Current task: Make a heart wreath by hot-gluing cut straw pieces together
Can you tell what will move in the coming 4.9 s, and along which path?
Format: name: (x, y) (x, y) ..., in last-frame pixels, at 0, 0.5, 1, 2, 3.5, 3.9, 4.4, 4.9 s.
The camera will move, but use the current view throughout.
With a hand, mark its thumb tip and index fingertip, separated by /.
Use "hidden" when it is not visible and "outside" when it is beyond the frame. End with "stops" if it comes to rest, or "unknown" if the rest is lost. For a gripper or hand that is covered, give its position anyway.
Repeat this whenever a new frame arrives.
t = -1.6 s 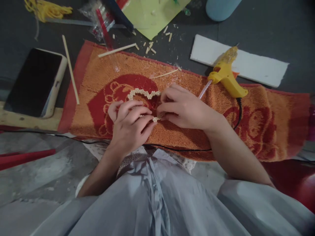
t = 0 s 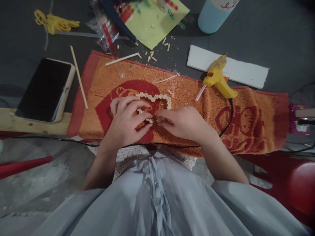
pale wooden stick: (122, 58) (122, 58) (122, 58) (122, 58) (122, 58) (122, 58) (128, 55) (124, 67)
left hand: (149, 123)/(152, 118) (146, 122)/(148, 117) (155, 122)/(157, 121) (156, 120)/(157, 122) (142, 114)/(145, 112) (117, 73)/(125, 72) (118, 55)/(123, 60) (115, 70)/(122, 76)
right hand: (162, 120)/(160, 119) (171, 123)/(170, 114) (168, 118)/(162, 113) (167, 116)/(161, 118) (166, 106)/(174, 115) (156, 96)/(168, 107) (204, 78)/(203, 89) (222, 82)/(223, 74)

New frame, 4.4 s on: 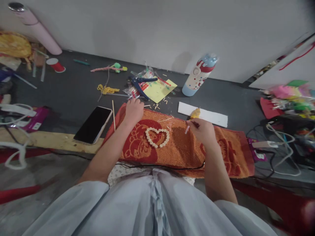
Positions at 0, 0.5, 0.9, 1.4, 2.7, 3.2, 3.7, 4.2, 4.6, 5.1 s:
pale wooden stick: (146, 106) (144, 113) (140, 123) (125, 133) (121, 135) (127, 135) (135, 133) (146, 130) (151, 131) (152, 134)
dark blue cutter: (140, 84) (140, 84) (140, 84) (140, 84) (146, 80) (189, 87) (203, 122) (182, 146) (169, 146) (167, 145)
left hand: (141, 107)/(142, 108) (140, 115)/(142, 117) (138, 125)/(139, 127) (123, 136)/(126, 135) (119, 139)/(123, 138) (126, 138)/(129, 138) (135, 136)/(137, 136) (146, 132)/(147, 135) (150, 135)/(153, 134) (151, 138)/(155, 138)
right hand: (189, 122)/(190, 127) (200, 123)/(201, 119) (198, 122)/(198, 116) (148, 101)/(150, 91) (148, 83)/(151, 84) (192, 102)/(180, 100) (214, 141)/(191, 125) (184, 169)/(183, 142) (174, 173)/(173, 144) (174, 171)/(170, 146)

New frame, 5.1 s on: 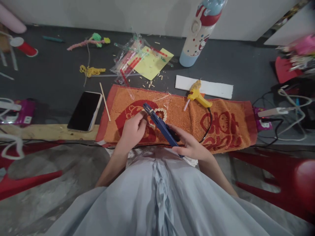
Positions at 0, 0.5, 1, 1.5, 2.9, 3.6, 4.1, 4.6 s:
pale wooden stick: (145, 115) (145, 115) (141, 110) (137, 99) (134, 104) (137, 106) (132, 113) (131, 115)
dark blue cutter: (161, 125) (160, 125) (161, 118) (159, 112) (157, 109) (156, 113) (156, 114) (157, 117)
left hand: (145, 119)/(150, 119) (144, 119)/(144, 125) (142, 114)/(141, 109) (172, 126)/(166, 118) (167, 122)/(165, 116) (134, 109)/(140, 112) (136, 112)/(140, 112) (140, 119)/(140, 109)
right hand: (170, 148)/(166, 125) (170, 147)/(165, 126) (168, 141)/(165, 120) (164, 137)/(162, 114) (164, 129)/(164, 122) (166, 133)/(164, 120) (170, 134)/(165, 118) (175, 136)/(165, 118)

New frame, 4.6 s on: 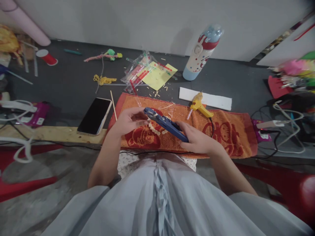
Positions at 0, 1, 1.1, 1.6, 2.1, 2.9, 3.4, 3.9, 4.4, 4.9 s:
pale wooden stick: (142, 120) (147, 117) (146, 111) (134, 98) (142, 103) (143, 106) (144, 107) (141, 103) (138, 103) (144, 105)
dark blue cutter: (165, 123) (170, 117) (174, 115) (172, 114) (167, 113) (166, 113) (166, 113) (162, 109) (161, 110) (164, 109)
left hand: (150, 124)/(150, 116) (151, 116)/(150, 117) (148, 111)/(147, 113) (133, 96)/(133, 99) (145, 103)/(142, 104) (146, 106)/(144, 106) (146, 105)/(143, 106) (178, 124)/(171, 115) (174, 121)/(168, 116) (173, 124)/(166, 116)
right hand: (180, 142)/(171, 124) (183, 136)/(175, 120) (183, 135)/(176, 119) (178, 135)/(175, 118) (172, 135)/(171, 118) (170, 134)/(169, 121) (169, 131)/(170, 123) (168, 130)/(167, 118) (165, 131)/(165, 118) (168, 126)/(169, 120)

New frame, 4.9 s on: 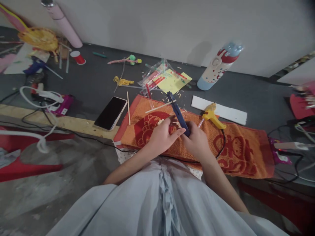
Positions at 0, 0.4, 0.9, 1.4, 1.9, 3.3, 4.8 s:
pale wooden stick: (158, 108) (155, 114) (148, 127) (149, 122) (149, 118) (150, 118) (153, 112)
dark blue cutter: (178, 113) (173, 121) (170, 127) (170, 120) (170, 117) (169, 118) (171, 113)
left hand: (185, 130)/(179, 121) (157, 118)/(158, 118) (154, 124)/(157, 126) (159, 120)/(158, 126) (156, 116)/(159, 116) (153, 116)/(157, 116) (162, 110)/(161, 112)
right hand: (180, 130)/(181, 125) (180, 135)/(181, 129) (180, 142)/(176, 128) (184, 134)/(178, 119) (183, 132)/(176, 121) (178, 129)/(179, 126) (177, 125)/(177, 118)

